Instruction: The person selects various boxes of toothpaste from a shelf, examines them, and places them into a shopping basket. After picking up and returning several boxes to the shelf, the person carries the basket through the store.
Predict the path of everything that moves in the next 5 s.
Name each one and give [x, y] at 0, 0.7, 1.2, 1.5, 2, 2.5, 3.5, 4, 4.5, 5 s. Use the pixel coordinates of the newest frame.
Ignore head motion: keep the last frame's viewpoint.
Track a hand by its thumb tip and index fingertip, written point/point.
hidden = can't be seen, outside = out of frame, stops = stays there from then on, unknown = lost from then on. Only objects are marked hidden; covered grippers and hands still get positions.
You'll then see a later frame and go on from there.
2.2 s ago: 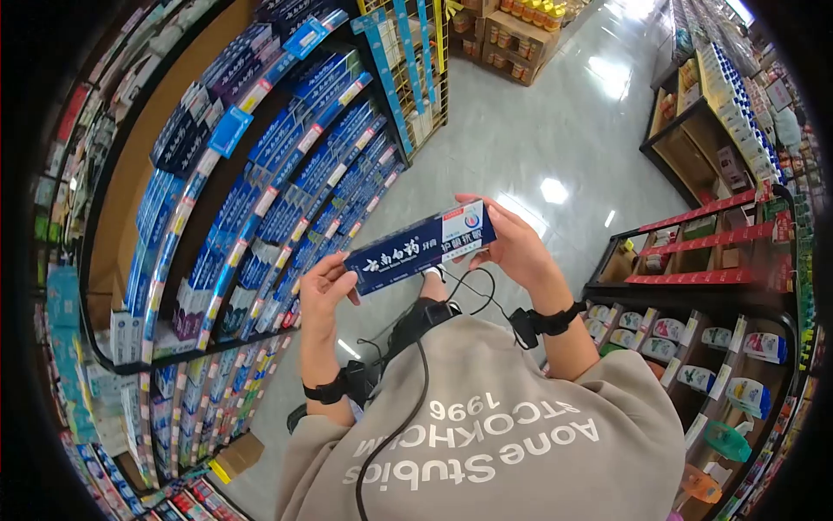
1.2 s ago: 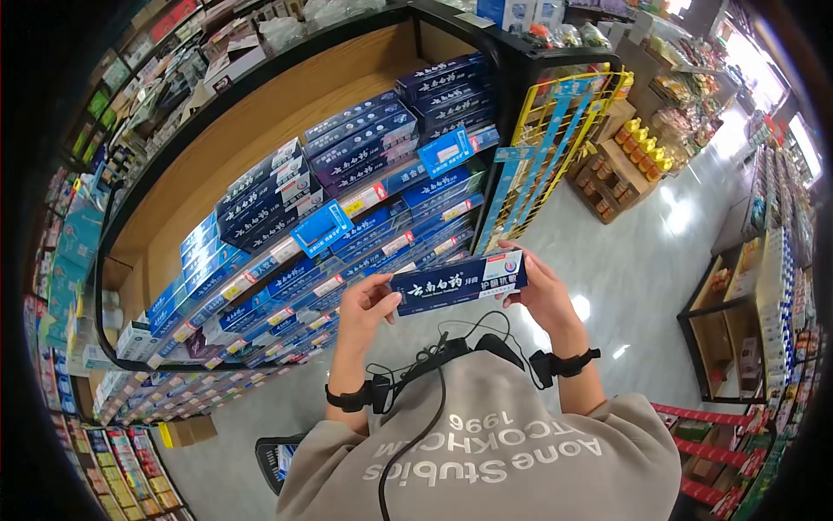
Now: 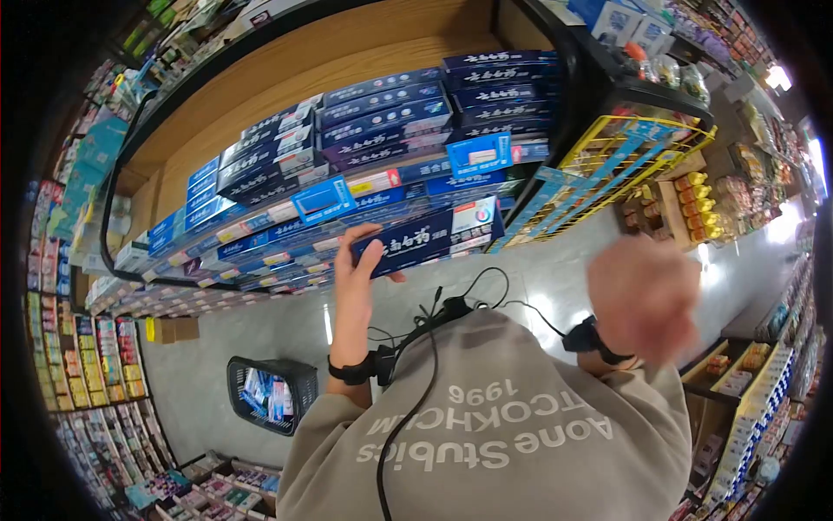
dark blue Yunnan Baiyao toothpaste box: [428, 238] [403, 251] [404, 253] [403, 254] [398, 261] [393, 266] [330, 289] [305, 278] [220, 162] [254, 98]
left hand: [377, 243]/[379, 229] [349, 263]/[352, 247] [350, 264]/[355, 247] [350, 266]/[352, 248] [347, 274]/[348, 259] [342, 282]/[344, 266] [293, 306]/[289, 290] [261, 302]/[257, 280] [193, 215]/[173, 179] [218, 132]/[216, 107]
right hand: [662, 340]/[627, 314] outside outside outside outside outside [331, 273]/[314, 244] [338, 268]/[327, 238] [256, 150]/[226, 116] [290, 81]/[281, 62]

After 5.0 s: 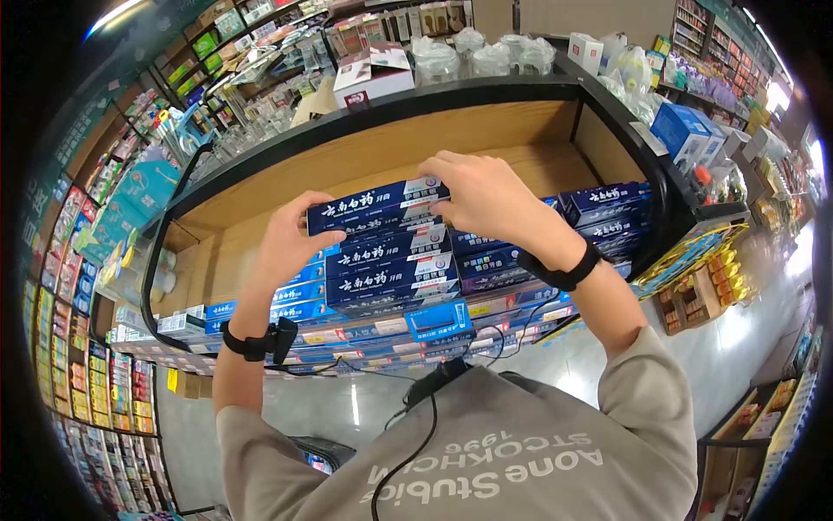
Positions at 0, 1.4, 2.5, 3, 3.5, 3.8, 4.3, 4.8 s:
dark blue Yunnan Baiyao toothpaste box: [379, 204] [386, 229] [386, 229] hidden hidden hidden hidden hidden
left hand: [339, 239]/[334, 205] [349, 314]/[352, 245] outside outside outside outside outside outside
right hand: [441, 203]/[430, 177] [434, 299]/[404, 245] [291, 501]/[294, 497] [298, 491]/[304, 491] [311, 465]/[312, 461] [318, 469]/[314, 461] [317, 470]/[311, 463] [313, 479]/[313, 468]

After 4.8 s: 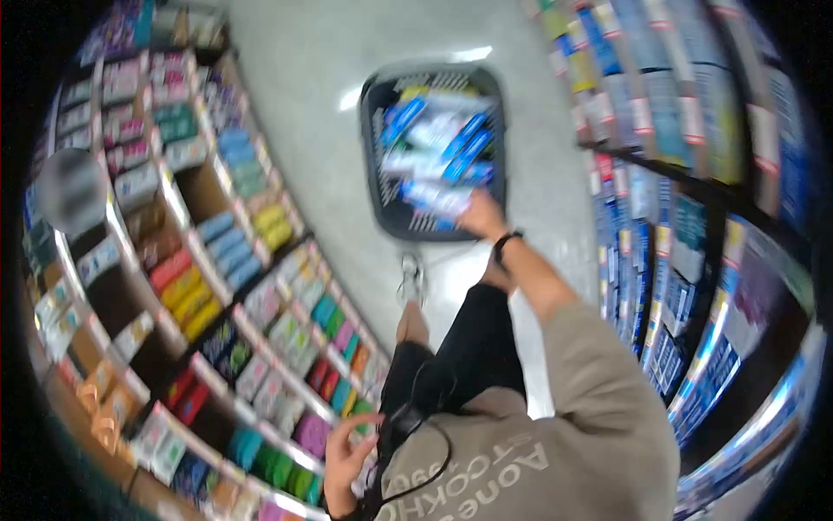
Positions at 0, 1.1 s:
pink and blue toothpaste box: [439, 199] outside
left hand: [373, 435]/[372, 420] [326, 502]/[315, 481]
right hand: [455, 213]/[469, 197] outside/[434, 514]

